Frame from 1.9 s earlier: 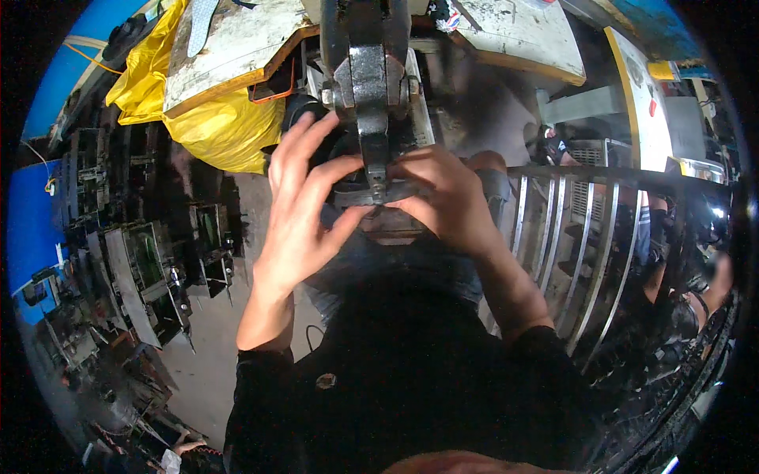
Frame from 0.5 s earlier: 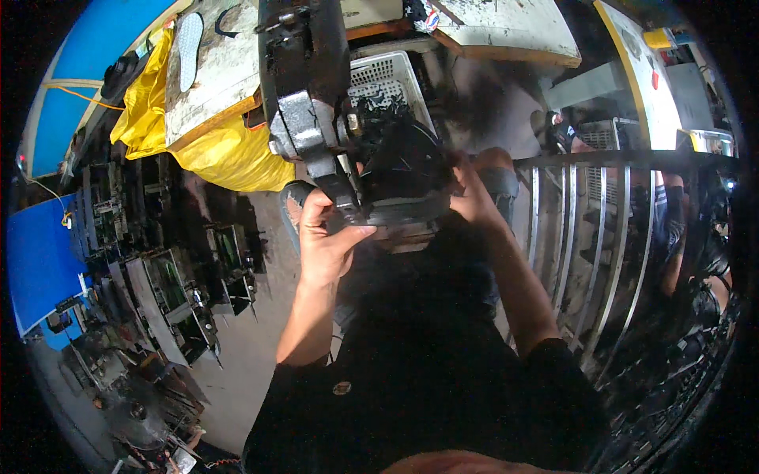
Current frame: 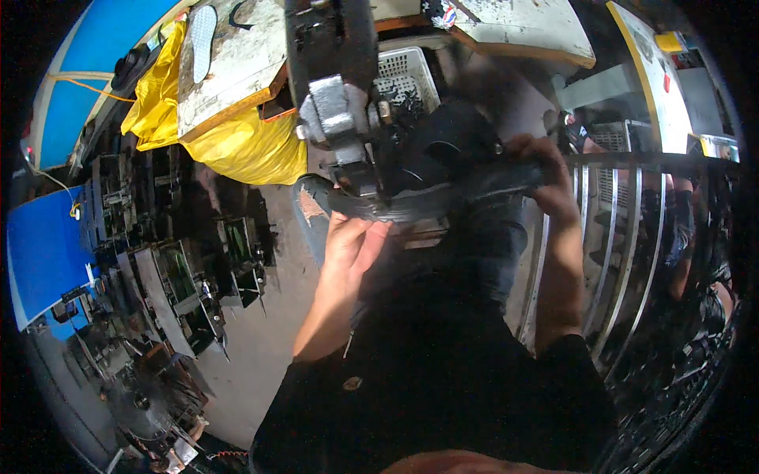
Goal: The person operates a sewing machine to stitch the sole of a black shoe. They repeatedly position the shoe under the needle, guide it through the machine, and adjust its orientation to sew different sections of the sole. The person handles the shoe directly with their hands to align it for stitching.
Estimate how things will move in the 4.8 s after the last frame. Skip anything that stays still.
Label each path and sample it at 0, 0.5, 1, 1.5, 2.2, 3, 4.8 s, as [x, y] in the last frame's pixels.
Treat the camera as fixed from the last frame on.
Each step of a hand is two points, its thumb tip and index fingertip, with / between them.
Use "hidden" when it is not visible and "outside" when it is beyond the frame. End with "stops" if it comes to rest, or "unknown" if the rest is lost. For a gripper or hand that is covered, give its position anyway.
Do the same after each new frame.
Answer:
black slide sandal: [439, 172] [418, 189] [357, 192] [384, 195] [427, 182] [449, 170] hidden
left hand: [369, 219]/[362, 185] [328, 213]/[344, 179] [304, 217]/[255, 188] [366, 216]/[362, 185] [397, 220]/[372, 168] [362, 225]/[382, 168] [434, 176]/[431, 166]
right hand: [527, 195]/[522, 150] [514, 236]/[509, 182] [435, 230]/[438, 184] [416, 227]/[407, 181] [475, 186]/[478, 142] [529, 188]/[534, 159] unknown

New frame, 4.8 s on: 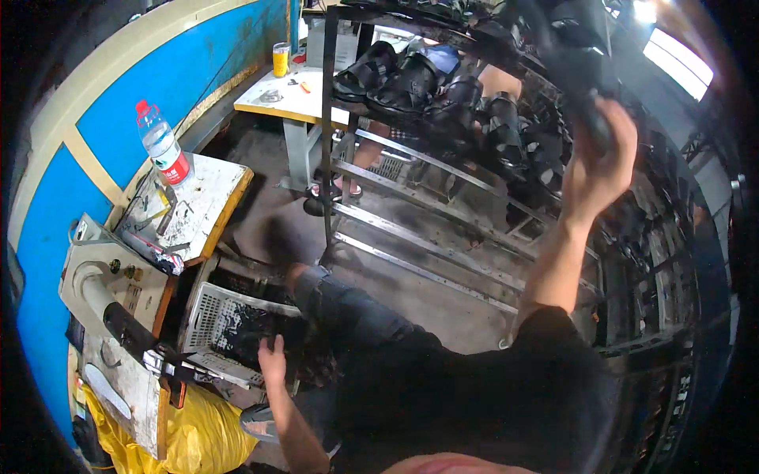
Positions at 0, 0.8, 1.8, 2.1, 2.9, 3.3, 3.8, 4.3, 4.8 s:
black slide sandal: [575, 53] [610, 94] hidden hidden hidden hidden hidden hidden hidden
black slide sandal: hidden hidden [263, 321] [260, 323] [255, 334] [246, 349] [237, 363] [255, 329] [244, 346]
left hand: [267, 343]/[262, 340] [293, 350]/[287, 343] [270, 390]/[236, 387] [265, 390]/[231, 387] [256, 400]/[220, 396] [249, 412]/[215, 410] [245, 430]/[211, 425] [259, 391]/[217, 385] [253, 404]/[222, 407]
right hand: [556, 115]/[578, 104] [613, 119]/[627, 114] [301, 274]/[288, 255] [296, 273]/[280, 253] [298, 286]/[279, 272] [289, 297]/[267, 286] [277, 321]/[252, 312] [300, 278]/[277, 261] [282, 296]/[256, 284]

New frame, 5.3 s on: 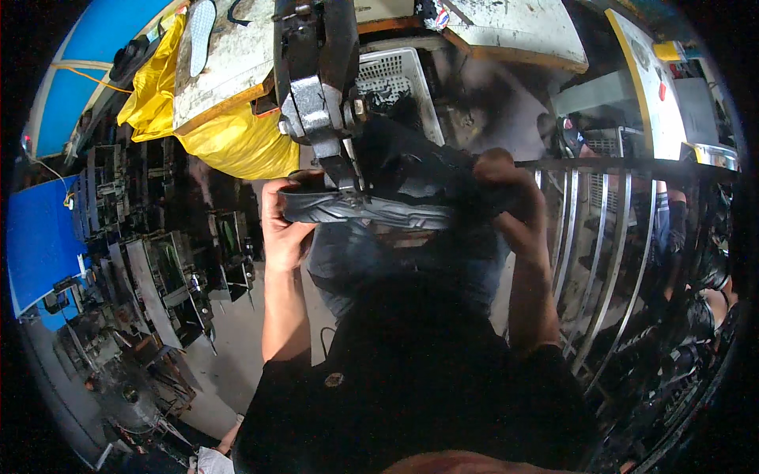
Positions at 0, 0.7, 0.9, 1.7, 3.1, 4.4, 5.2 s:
black slide sandal: [403, 190] [368, 184] [353, 182] [339, 177] [373, 189] [426, 176] [422, 178]
left hand: [324, 218]/[293, 185] [290, 212]/[261, 176] [282, 211]/[254, 176] [287, 200]/[269, 168] [356, 219]/[344, 194] [370, 215]/[362, 169] [369, 216]/[358, 180]
right hand: [491, 217]/[490, 174] [442, 204]/[443, 164] [432, 204]/[430, 166] [404, 205]/[406, 173] [381, 219]/[384, 182] [492, 194]/[489, 163] [482, 193]/[480, 162]

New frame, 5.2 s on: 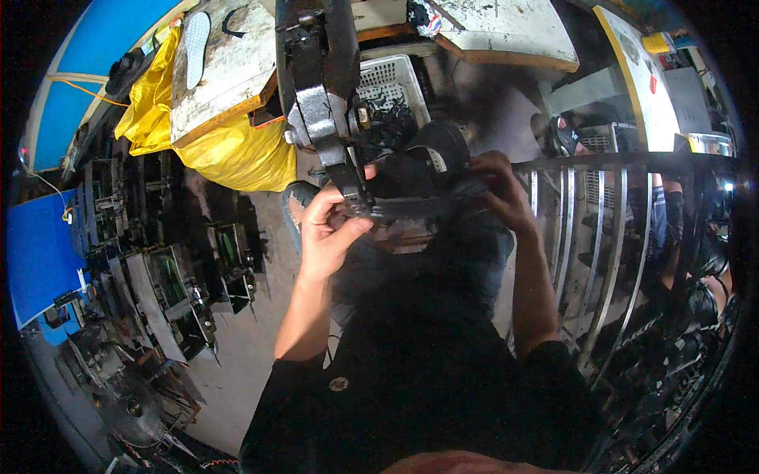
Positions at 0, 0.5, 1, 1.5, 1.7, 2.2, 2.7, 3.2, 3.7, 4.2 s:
black slide sandal: [421, 184] [455, 173] [449, 181] [365, 206] [345, 201] [329, 197] [348, 200] [367, 204] [385, 196] [397, 188]
left hand: [371, 223]/[359, 188] [372, 219]/[357, 186] [350, 211]/[359, 184] [274, 211]/[273, 185] [260, 216]/[258, 191] [283, 226]/[239, 182] [350, 227]/[345, 189] [367, 232]/[350, 201] [375, 236]/[353, 196] [379, 231]/[351, 194]
right hand: [480, 195]/[476, 165] [526, 194]/[532, 151] [533, 223]/[553, 171] [455, 237]/[459, 191] [432, 238]/[438, 190] [409, 226]/[416, 185] [387, 231]/[394, 187] [388, 240]/[390, 186] [412, 220]/[416, 175] [447, 216]/[436, 173]

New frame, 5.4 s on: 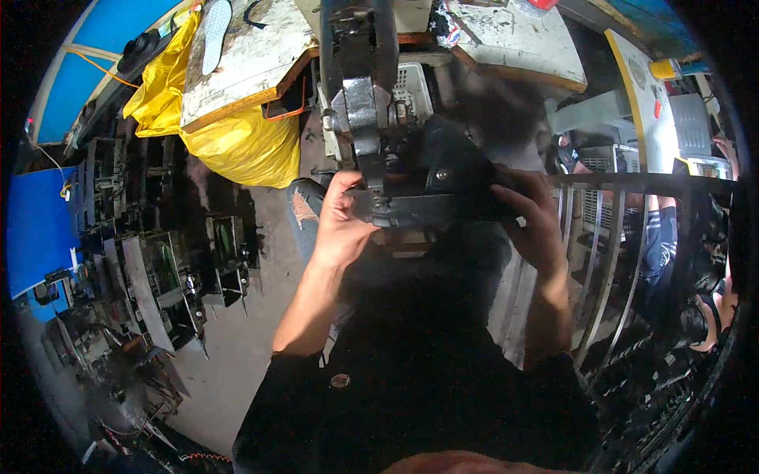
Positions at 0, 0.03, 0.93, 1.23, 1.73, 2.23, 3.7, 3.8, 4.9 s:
black slide sandal: [439, 187] [438, 187] [437, 188] [429, 187] [420, 190] [411, 193] [376, 191] [373, 191] [397, 190]
left hand: [388, 223]/[364, 176] [388, 223]/[364, 176] [384, 224]/[363, 177] [375, 226]/[353, 180] [365, 224]/[346, 178] [353, 222]/[338, 174] [329, 217]/[311, 174] [325, 217]/[307, 176] [305, 190]/[311, 169]
right hand: [494, 219]/[493, 187] [494, 219]/[493, 187] [504, 229]/[487, 200] [501, 230]/[476, 203] [495, 233]/[463, 206] [486, 233]/[452, 205] [440, 225]/[435, 169] [438, 224]/[431, 170] [457, 213]/[460, 173]

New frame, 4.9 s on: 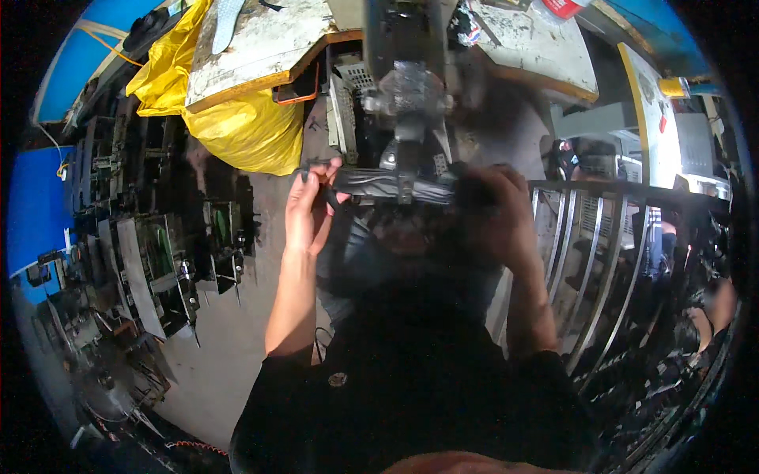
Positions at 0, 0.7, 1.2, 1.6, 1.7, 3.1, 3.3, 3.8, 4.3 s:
black slide sandal: [409, 184] [454, 199] [442, 192] [426, 204] [410, 183] [413, 186] [413, 186] [405, 181] [412, 183]
left hand: [312, 178]/[319, 157] [412, 223]/[403, 183] [423, 230]/[429, 206] [382, 185]/[434, 185] [376, 180]/[435, 183] [388, 212]/[382, 183] [384, 208]/[378, 181] [366, 199]/[363, 168] [379, 208]/[372, 177]
right hand: [467, 211]/[474, 171] [497, 229]/[513, 199] [458, 249]/[465, 213] [449, 254]/[447, 242] [454, 252]/[462, 236] [434, 216]/[439, 185] [427, 215]/[434, 184] [419, 214]/[424, 176] [420, 211]/[430, 178]

